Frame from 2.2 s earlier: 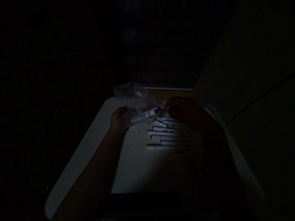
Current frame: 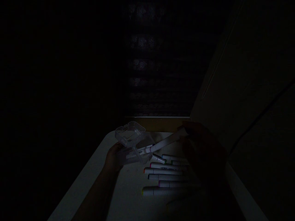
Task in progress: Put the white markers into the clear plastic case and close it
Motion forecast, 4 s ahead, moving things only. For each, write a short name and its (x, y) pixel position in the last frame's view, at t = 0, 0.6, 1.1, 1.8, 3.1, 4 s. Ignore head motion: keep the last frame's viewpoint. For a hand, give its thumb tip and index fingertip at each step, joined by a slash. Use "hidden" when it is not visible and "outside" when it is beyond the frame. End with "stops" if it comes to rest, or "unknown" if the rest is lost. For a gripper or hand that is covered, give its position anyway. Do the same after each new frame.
white marker with purple cap: (165, 142) (151, 148) (145, 154) (137, 156) (136, 156) hidden
white marker with light blue cap: (174, 158) (174, 158) (174, 158) (174, 158) (165, 146) (152, 156)
right hand: (183, 137)/(180, 125) (164, 148)/(158, 142) (159, 153)/(155, 152) (166, 156)/(164, 151) (177, 146)/(174, 138) (163, 158)/(157, 152)

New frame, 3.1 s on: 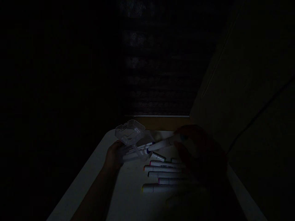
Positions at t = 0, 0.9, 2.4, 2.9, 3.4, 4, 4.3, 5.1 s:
white marker with light blue cap: (166, 142) (152, 154) (134, 158) stops
white marker with green cap: (158, 157) (158, 157) (157, 155) (164, 144) (164, 137) (151, 143) (149, 144) (141, 146)
right hand: (177, 142)/(175, 134) (163, 155)/(158, 149) (162, 157)/(161, 157) (170, 138)/(167, 134) (180, 135)/(177, 130) (160, 142)/(156, 140) (160, 142)/(157, 140) (156, 162)/(153, 159)

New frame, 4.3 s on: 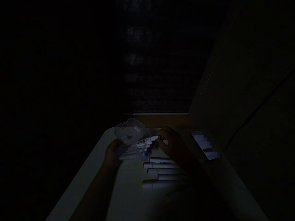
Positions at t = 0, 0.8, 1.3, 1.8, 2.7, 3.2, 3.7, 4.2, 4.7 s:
white marker with green cap: (147, 141) (139, 143) (139, 144) hidden hidden hidden (140, 143) (140, 143) hidden
white marker with pink cap: (165, 161) (161, 160) (160, 151) (175, 139) (151, 143) (141, 146) (137, 148) stops
white marker with dark green cap: (180, 158) (180, 158) (180, 158) (180, 158) (180, 158) (180, 158) (179, 152) (178, 141) (172, 135)
right hand: (158, 139)/(155, 137) (154, 159)/(152, 156) (157, 153)/(154, 152) (182, 131)/(179, 123) (163, 142)/(161, 140) (174, 152)/(171, 146) unknown

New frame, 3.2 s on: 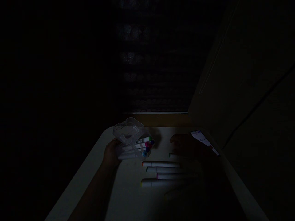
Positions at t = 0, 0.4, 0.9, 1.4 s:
white marker with dark green cap: (179, 156) (178, 150) (176, 139) (168, 131)

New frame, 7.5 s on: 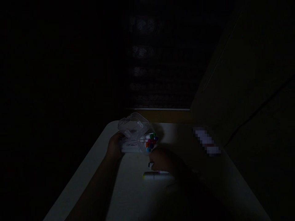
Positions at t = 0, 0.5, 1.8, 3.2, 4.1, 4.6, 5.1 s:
white marker with dark gray cap: (162, 165) (164, 144) (167, 129) (155, 133) (148, 133) (142, 137) (141, 135)
right hand: (155, 169)/(153, 166) (164, 148)/(161, 147) (181, 125)/(181, 118) (164, 133)/(158, 132) (161, 133)/(157, 131) (156, 137)/(150, 134) (166, 165)/(164, 154)

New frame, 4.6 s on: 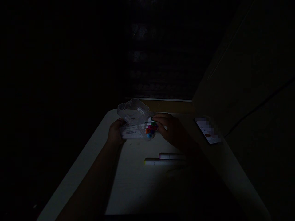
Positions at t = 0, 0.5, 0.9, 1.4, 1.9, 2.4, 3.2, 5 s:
white marker with magenta cap: (176, 156) (176, 156) (170, 152) (176, 131) (179, 112) (155, 117) (143, 124) (138, 122)
white marker with yellow cap: (165, 162) (165, 162) (165, 162) (165, 162) (165, 162) (165, 162) (165, 162) (169, 132)
right hand: (157, 124)/(150, 120) (165, 151)/(164, 142) (164, 156)/(163, 152) (174, 124)/(171, 121) (196, 108)/(196, 103) (164, 119)/(163, 115) (153, 123)/(150, 124) (177, 125)/(171, 114)

